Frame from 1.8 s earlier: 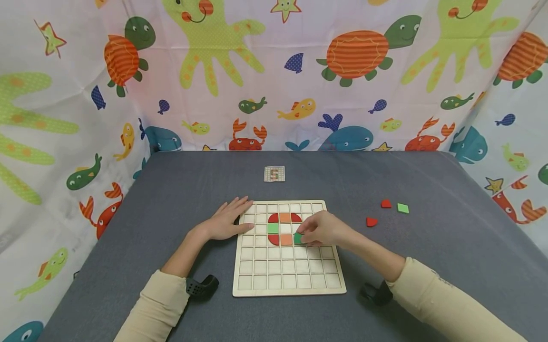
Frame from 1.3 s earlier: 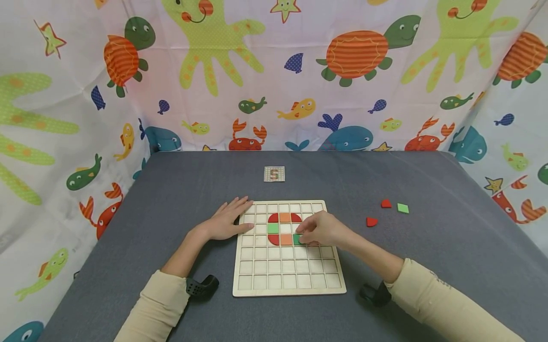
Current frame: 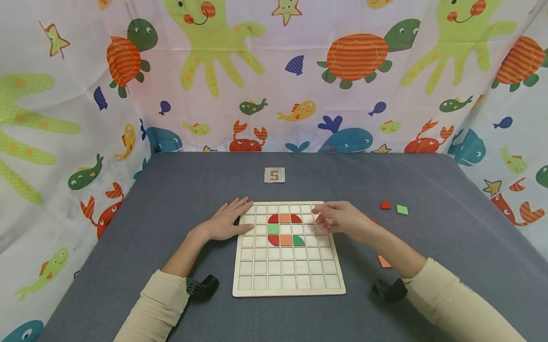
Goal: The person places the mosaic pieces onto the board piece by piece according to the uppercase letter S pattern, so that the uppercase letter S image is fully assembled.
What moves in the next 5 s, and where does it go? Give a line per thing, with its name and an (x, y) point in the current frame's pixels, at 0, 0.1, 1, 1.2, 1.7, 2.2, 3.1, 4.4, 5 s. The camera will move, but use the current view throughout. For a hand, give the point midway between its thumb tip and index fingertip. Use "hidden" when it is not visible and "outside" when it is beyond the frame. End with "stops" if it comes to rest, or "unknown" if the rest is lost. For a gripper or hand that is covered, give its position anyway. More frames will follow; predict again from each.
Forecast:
right hand: (315, 211) (318, 209) (335, 203) (338, 204) (352, 201) (366, 197) (383, 189) (407, 185) (398, 199)

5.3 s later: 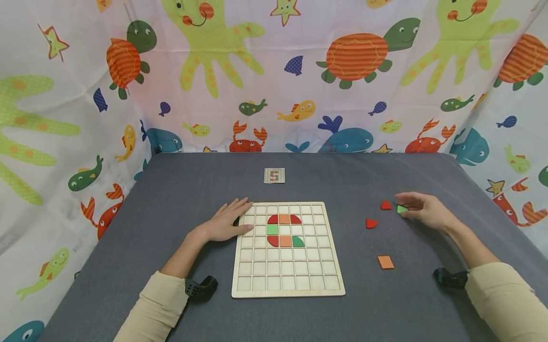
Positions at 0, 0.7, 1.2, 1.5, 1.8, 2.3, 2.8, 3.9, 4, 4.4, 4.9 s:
light green square tile: (402, 209) (404, 209) (403, 213) (399, 211) (390, 207) (374, 212) (360, 219) (334, 235) (333, 235) (329, 237) (322, 243)
right hand: (397, 204) (397, 205) (399, 209) (397, 206) (390, 204) (376, 210) (360, 215) (335, 233) (335, 233) (331, 235) (324, 240)

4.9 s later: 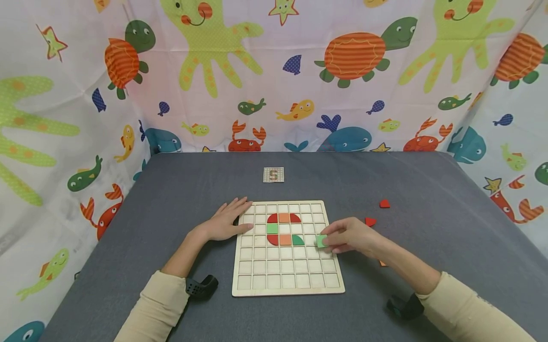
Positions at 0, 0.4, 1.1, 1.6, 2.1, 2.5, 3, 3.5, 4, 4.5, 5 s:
light green square tile: (321, 241) (313, 247) (306, 249) (303, 251) stops
right hand: (323, 239) (316, 245) (308, 247) (306, 248) (304, 247) (305, 248) (303, 248) (303, 246) (303, 245) (306, 238) (323, 216)

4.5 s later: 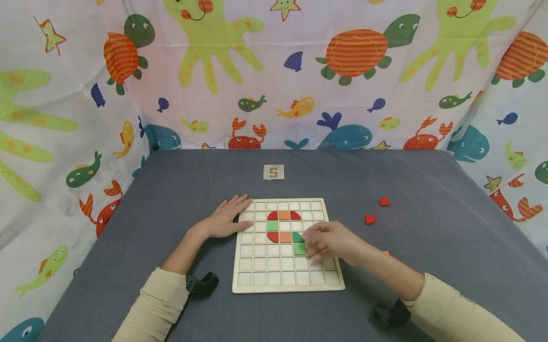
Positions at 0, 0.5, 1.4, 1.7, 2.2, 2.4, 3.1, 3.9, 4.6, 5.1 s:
right hand: (306, 236) (324, 214) (363, 194) (367, 192) (366, 200) (364, 205) (365, 215) stops

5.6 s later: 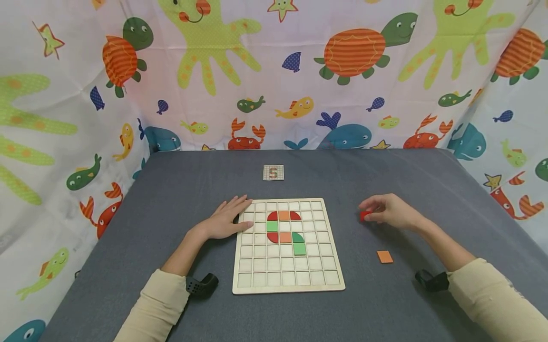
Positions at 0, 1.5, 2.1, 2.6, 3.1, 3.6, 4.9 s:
red quarter-circle tile: (365, 216) (335, 242) (327, 247) (318, 255) (312, 259) (309, 262) (302, 263)
right hand: (363, 214) (333, 234) (327, 241) (318, 248) (314, 253) (310, 256) (303, 258)

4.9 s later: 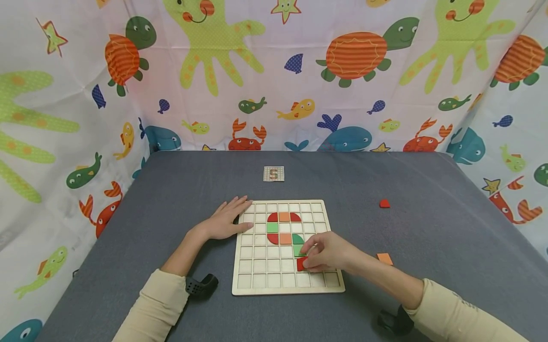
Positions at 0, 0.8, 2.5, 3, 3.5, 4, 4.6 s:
right hand: (304, 259) (304, 261) (327, 230) (345, 223) (357, 225) (364, 235) (372, 246)

